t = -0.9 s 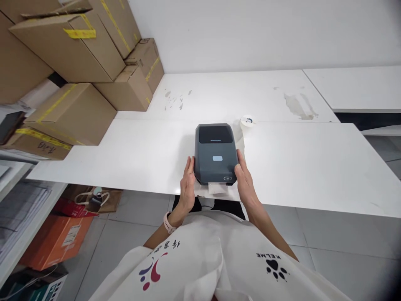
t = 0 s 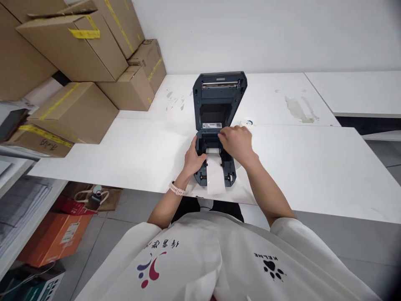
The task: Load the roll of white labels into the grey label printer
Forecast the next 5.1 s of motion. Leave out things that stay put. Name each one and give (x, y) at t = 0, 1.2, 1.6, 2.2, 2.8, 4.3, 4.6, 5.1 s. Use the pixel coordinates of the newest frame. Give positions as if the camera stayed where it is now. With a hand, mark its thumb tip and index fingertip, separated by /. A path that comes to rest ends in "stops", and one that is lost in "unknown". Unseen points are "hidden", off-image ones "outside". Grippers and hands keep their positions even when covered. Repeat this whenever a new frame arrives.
grey label printer with hinged lid: (216, 130) (216, 130) (216, 130) (216, 130) (216, 130) (215, 154) stops
large roll of white labels: (248, 124) (248, 124) (230, 136) (209, 149) (213, 148) stops
right hand: (221, 133)/(220, 134) (258, 141)/(260, 126) unknown

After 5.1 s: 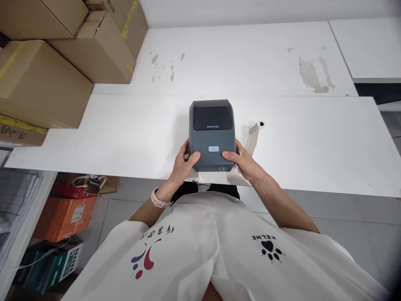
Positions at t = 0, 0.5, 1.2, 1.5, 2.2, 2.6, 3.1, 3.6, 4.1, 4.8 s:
grey label printer with hinged lid: (212, 136) (211, 137) (212, 138) (212, 138) (211, 106) stops
large roll of white labels: (210, 129) (210, 129) (210, 129) (210, 129) (210, 129) (207, 129) (244, 118) (251, 101) stops
small narrow roll of white labels: (259, 125) (259, 125) (259, 125) (259, 125) (259, 125) (259, 125) (259, 125) (259, 125) (258, 130) (206, 133)
left hand: (200, 154)/(196, 143) (209, 175)/(205, 188) (185, 161)/(186, 143) (186, 161)/(186, 143) (200, 134)/(189, 113) (196, 137)/(182, 112) (196, 136)/(181, 112) (196, 137)/(182, 113) (196, 135)/(184, 114) (197, 137)/(187, 116)
right hand: (220, 153)/(222, 134) (219, 148)/(232, 123) (236, 150)/(236, 133) (241, 151)/(237, 134) (247, 53)/(247, 22) (205, 134)/(199, 115) (242, 134)/(228, 101) (247, 108)/(250, 90) (256, 134)/(243, 125) (208, 143)/(203, 138)

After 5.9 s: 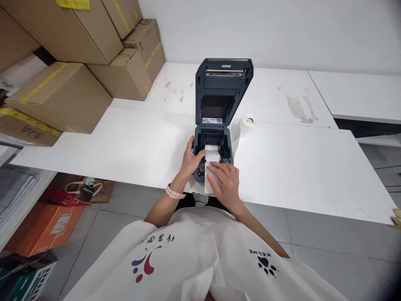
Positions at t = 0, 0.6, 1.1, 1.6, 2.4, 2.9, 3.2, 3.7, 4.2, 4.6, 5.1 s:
grey label printer with hinged lid: (214, 124) (215, 140) (215, 151) (214, 151) (214, 151) (214, 151) (218, 144) (215, 125) stops
small narrow roll of white labels: (212, 149) (212, 149) (212, 149) (212, 149) (212, 149) (212, 149) (212, 149) (212, 149) (210, 151) (260, 155) (257, 149)
left hand: (206, 151)/(194, 136) (193, 171)/(187, 156) (203, 167)/(195, 155) (203, 166)/(191, 152) (216, 189)/(211, 199) (187, 172)/(191, 159) (184, 154)/(189, 135) (205, 150)/(195, 128) (199, 150)/(196, 128) (198, 150)/(197, 129) (197, 152)/(193, 131)
right hand: (211, 173)/(207, 168) (276, 106)/(238, 109) (222, 168)/(235, 149) (225, 165)/(229, 151) (222, 163)/(235, 145) (221, 160)/(234, 140) (252, 150)/(244, 129) (252, 91)/(265, 71) (211, 150)/(205, 149) (260, 162)/(252, 152) (263, 145)/(261, 133)

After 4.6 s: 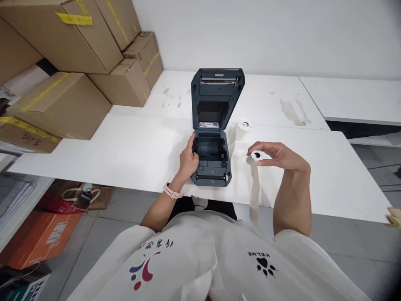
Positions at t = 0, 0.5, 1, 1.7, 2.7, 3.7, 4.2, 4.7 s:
grey label printer with hinged lid: (212, 128) (212, 128) (212, 128) (212, 128) (212, 128) (211, 154) stops
large roll of white labels: (243, 129) (243, 129) (249, 131) (208, 148) (210, 148) hidden hidden hidden
left hand: (196, 153)/(194, 133) (195, 155)/(190, 135) (194, 155)/(190, 135) (194, 156)/(190, 135) (202, 159)/(192, 144) (202, 166)/(194, 154) (198, 171)/(191, 160) (208, 189)/(200, 201)
right hand: (255, 163)/(248, 154) (259, 148)/(256, 136) (248, 125)/(240, 123) (205, 155)/(200, 141) (214, 173)/(207, 160) (222, 164)/(227, 149) (221, 166)/(225, 152) (219, 164)/(229, 146)

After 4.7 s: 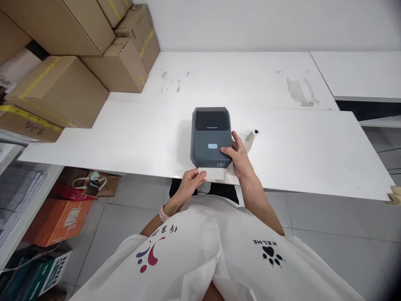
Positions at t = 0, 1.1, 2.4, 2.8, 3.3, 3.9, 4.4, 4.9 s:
grey label printer with hinged lid: (212, 138) (212, 136) (212, 109) stops
large roll of white labels: hidden hidden (208, 132) (248, 110) stops
small narrow roll of white labels: (254, 133) (254, 133) (254, 133) (254, 133) (254, 133) (231, 125) (205, 135) (209, 136)
left hand: (209, 170)/(202, 182) (187, 154)/(190, 139) (194, 138)/(194, 127) (194, 138)/(193, 127) (194, 139)/(194, 127) (195, 138)/(194, 126) (196, 138)/(194, 127) (201, 136)/(196, 125)
right hand: (220, 146)/(230, 128) (237, 150)/(233, 135) (206, 140)/(202, 125) (244, 126)/(236, 98) (245, 118)/(249, 101) (229, 132)/(220, 122) (208, 140)/(203, 136) (197, 177)/(196, 154)

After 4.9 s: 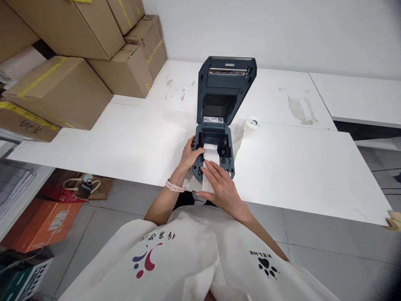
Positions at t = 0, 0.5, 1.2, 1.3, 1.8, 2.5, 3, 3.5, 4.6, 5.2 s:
grey label printer with hinged lid: (217, 122) (217, 122) (216, 123) (217, 125) (215, 150) (215, 151) (215, 151) (217, 150) (216, 123) (216, 123)
small narrow roll of white labels: (211, 148) (211, 148) (211, 148) (211, 148) hidden hidden hidden hidden (215, 154) (256, 146)
left hand: (204, 148)/(199, 136) (205, 147)/(199, 137) (209, 179)/(193, 156) (203, 174)/(191, 156) (208, 164)/(196, 148) (205, 184)/(203, 200) (202, 181)/(201, 198) (191, 165)/(193, 146) (200, 151)/(194, 129) (199, 151)/(193, 129)
right hand: (197, 190)/(198, 167) (208, 186)/(198, 167) (271, 45)/(246, 51) (280, 58)/(240, 64) (225, 162)/(239, 141) (226, 162)/(229, 148) (217, 158)/(236, 136) (244, 159)/(239, 144) (216, 158)/(204, 152) (256, 149)/(255, 140)

